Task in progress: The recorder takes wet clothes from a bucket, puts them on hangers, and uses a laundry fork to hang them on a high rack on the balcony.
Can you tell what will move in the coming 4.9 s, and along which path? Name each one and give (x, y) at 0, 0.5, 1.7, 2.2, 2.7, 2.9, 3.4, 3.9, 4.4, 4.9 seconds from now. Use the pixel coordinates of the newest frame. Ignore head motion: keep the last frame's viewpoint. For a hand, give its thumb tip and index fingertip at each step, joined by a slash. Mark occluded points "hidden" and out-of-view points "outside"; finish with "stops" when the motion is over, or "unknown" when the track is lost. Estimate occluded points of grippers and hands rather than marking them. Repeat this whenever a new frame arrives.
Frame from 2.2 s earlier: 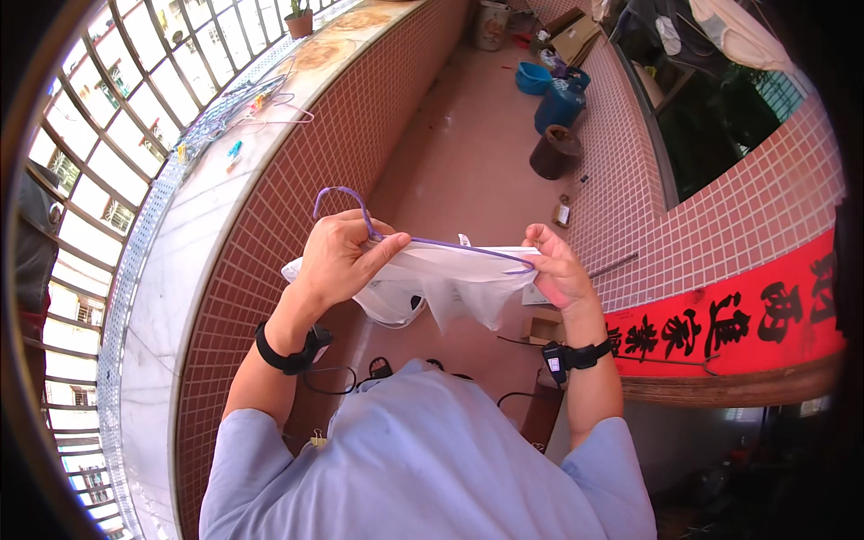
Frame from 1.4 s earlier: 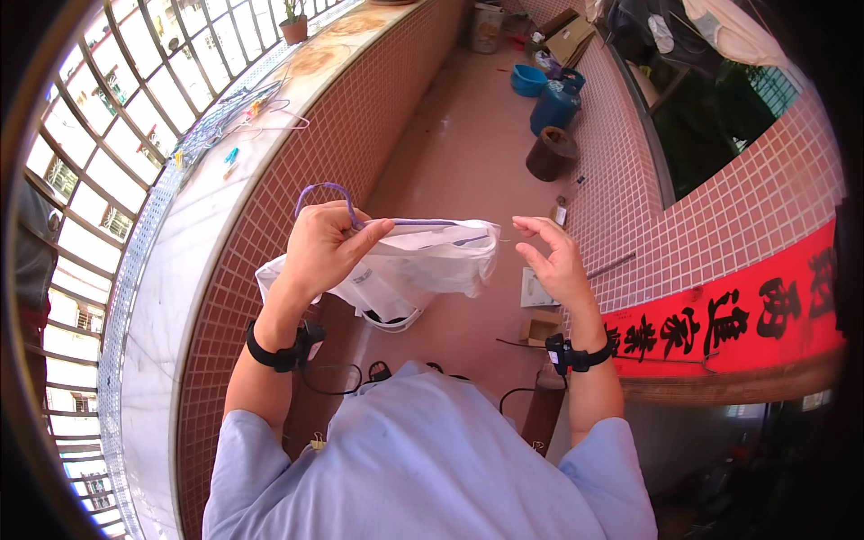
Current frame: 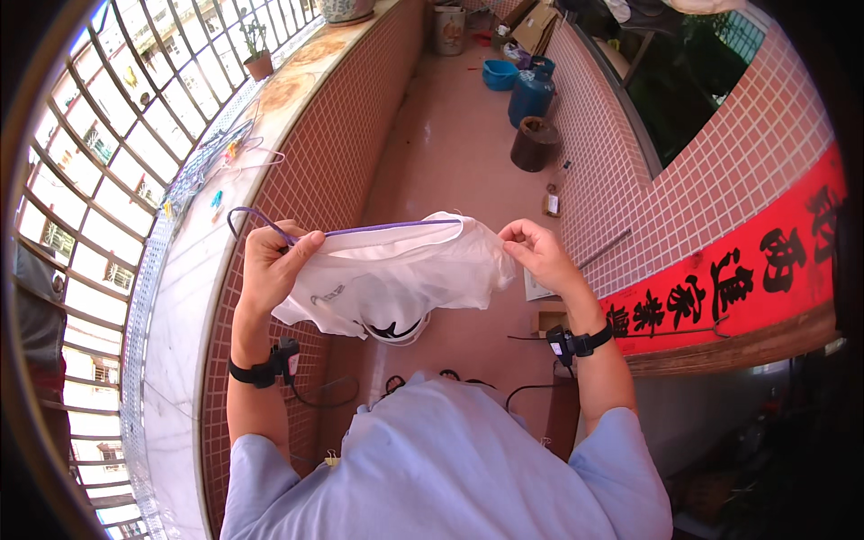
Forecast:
white printed T-shirt: (398, 279) (382, 292) (425, 271) (418, 277) (408, 251) (415, 247) (394, 260) (421, 253) (430, 263) (449, 268)
purple clothes hanger: (302, 239) (344, 244) (436, 198) (417, 202) (326, 175) (315, 173) (382, 179) (473, 160) (478, 201) (406, 180)
left hand: (320, 235)/(318, 246) (364, 241)/(354, 252) (351, 227)/(348, 225) (332, 228)/(331, 222) (269, 216)/(270, 211) (263, 214)/(263, 209) (308, 212)/(307, 210) (310, 246)/(305, 229) (349, 255)/(342, 216) (331, 193)/(332, 197)
right hand: (511, 238)/(506, 229) (438, 247)/(438, 244) (523, 223)/(519, 204) (508, 232)/(503, 226) (549, 240)/(542, 235) (579, 226)/(565, 226) (501, 212)/(502, 190) (548, 192)/(548, 191) (550, 235)/(547, 233) (596, 320)/(593, 320)

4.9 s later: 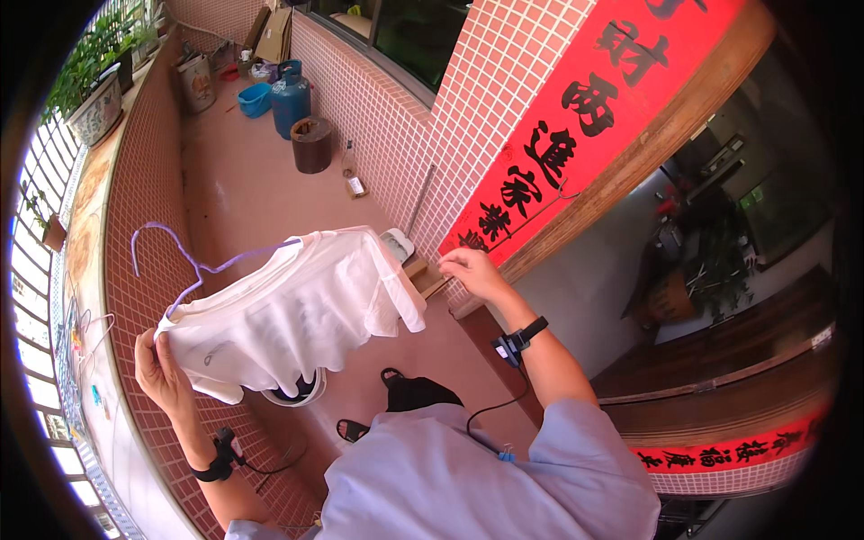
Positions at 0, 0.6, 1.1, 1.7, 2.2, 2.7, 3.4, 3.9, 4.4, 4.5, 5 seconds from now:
white printed T-shirt: (286, 321) (332, 262) (343, 252) outside hidden hidden hidden hidden hidden hidden hidden
purple clothes hanger: (203, 274) (248, 266) (240, 214) (117, 439) hidden hidden hidden hidden hidden hidden hidden
black laundry fork pole: (497, 246) (502, 242) (362, 274) (235, 493) hidden hidden hidden hidden hidden hidden hidden
left hand: (157, 333)/(161, 334) (203, 337)/(204, 337) (212, 341)/(211, 351) outside outside unknown
right hand: (445, 265)/(442, 267) (508, 223)/(495, 234) (359, 295)/(371, 301) (249, 461)/(271, 460) unknown

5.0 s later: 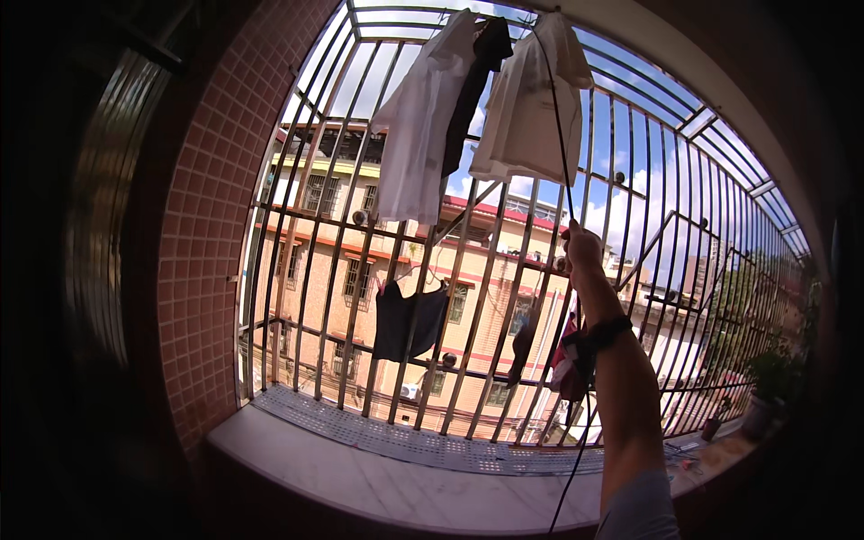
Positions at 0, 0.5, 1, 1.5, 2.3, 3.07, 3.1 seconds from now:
white printed T-shirt: (535, 108) (543, 136) (543, 136) (543, 136) hidden hidden hidden
black laundry fork pole: (570, 202) (559, 205) (575, 295) (564, 482) hidden hidden hidden
left hand: outside outside outside (593, 499)/(577, 478) unknown
right hand: (574, 218)/(563, 236) (562, 221)/(551, 236) (564, 417)/(561, 440) outside unknown

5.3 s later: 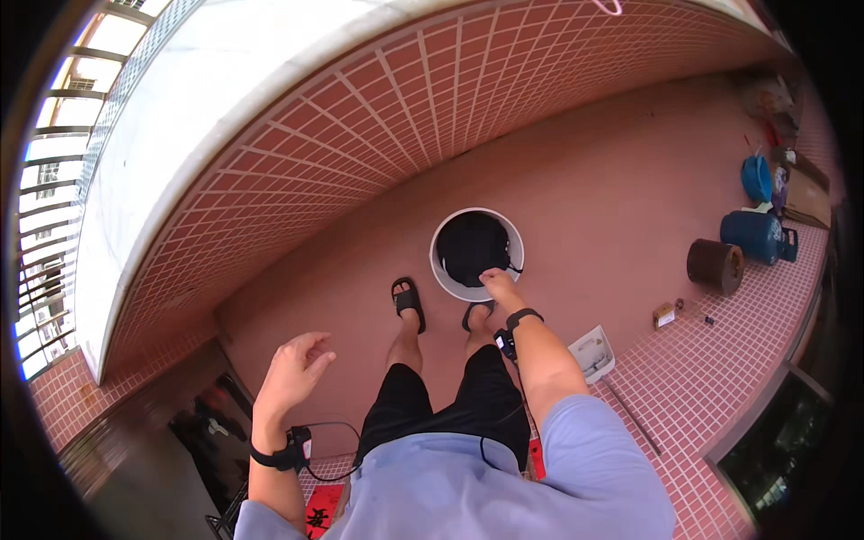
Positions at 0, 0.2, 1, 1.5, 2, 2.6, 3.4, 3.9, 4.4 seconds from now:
dark navy T-shirt: (474, 247) (471, 242) (472, 262) (546, 368) (609, 362) (773, 472) (736, 456) (552, 412) (622, 450)
left hand: (331, 356)/(326, 337) (347, 349)/(344, 333) (376, 330)/(372, 313) (515, 362)/(534, 333) (720, 361)/(708, 337) (735, 519)/(767, 419) (676, 464)/(685, 439) (695, 324)/(680, 367) (666, 478)/(662, 400)
right hand: (478, 274)/(482, 273) (466, 264)/(471, 259) (496, 278)/(501, 297) (660, 398)/(638, 418) (615, 427)/(684, 342) unknown

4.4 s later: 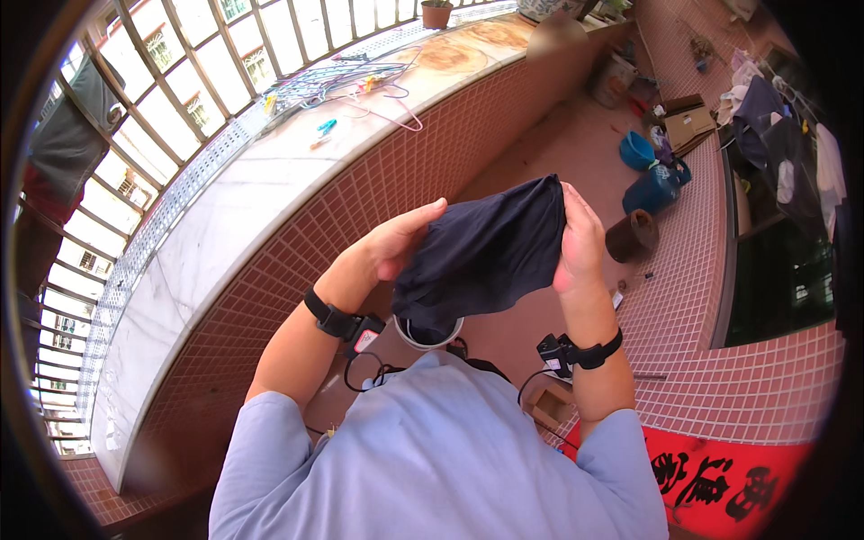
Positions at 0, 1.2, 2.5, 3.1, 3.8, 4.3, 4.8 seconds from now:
dark navy T-shirt: (483, 256) (536, 227) (535, 219) (485, 267) (426, 319) (348, 334) (338, 364)
left hand: (448, 208)/(474, 225) (518, 278)/(504, 204) (462, 164)/(463, 162) (500, 205)/(488, 207) (337, 308)/(343, 296) (335, 358)/(347, 343) (311, 426)/(295, 405)
right hand: (565, 187)/(542, 182) (598, 191)/(582, 185) (638, 190)/(626, 187) (484, 251)/(477, 241) (462, 289)/(451, 285) (415, 114)/(411, 116) (381, 81)/(378, 77)

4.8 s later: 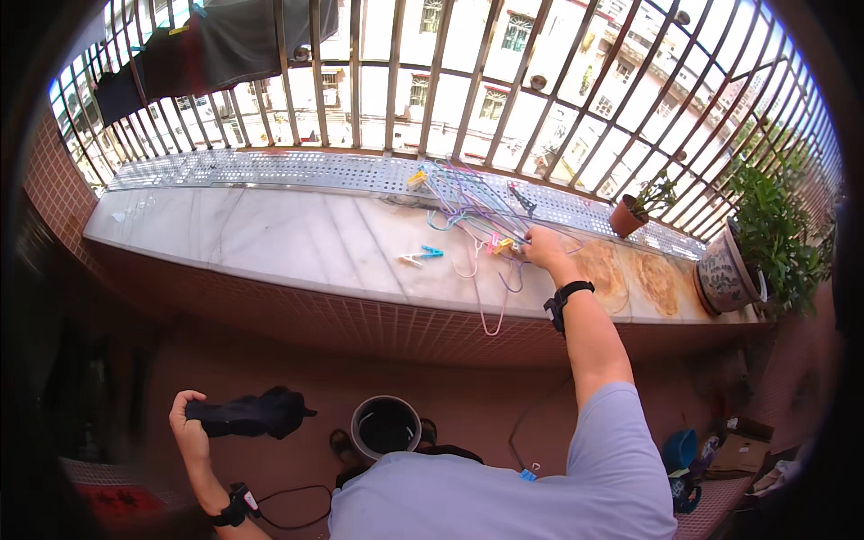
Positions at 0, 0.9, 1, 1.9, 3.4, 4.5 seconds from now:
dark navy T-shirt: (254, 413) (292, 445) (286, 437) (233, 392) (253, 449) (297, 430)
purple clothes hanger: (489, 205) (539, 206) (553, 190) (295, 402) (277, 319) (255, 365)
left hand: (199, 418)/(203, 400) (214, 439)/(211, 420) (217, 428)/(214, 418) (182, 349)/(178, 346) (221, 367)/(212, 361) (220, 407)/(207, 393)
right hand: (525, 244)/(527, 238) (567, 241)/(565, 241) (581, 244)/(578, 245) (417, 437)/(414, 441) (402, 361)/(407, 321) (419, 362)/(417, 349)

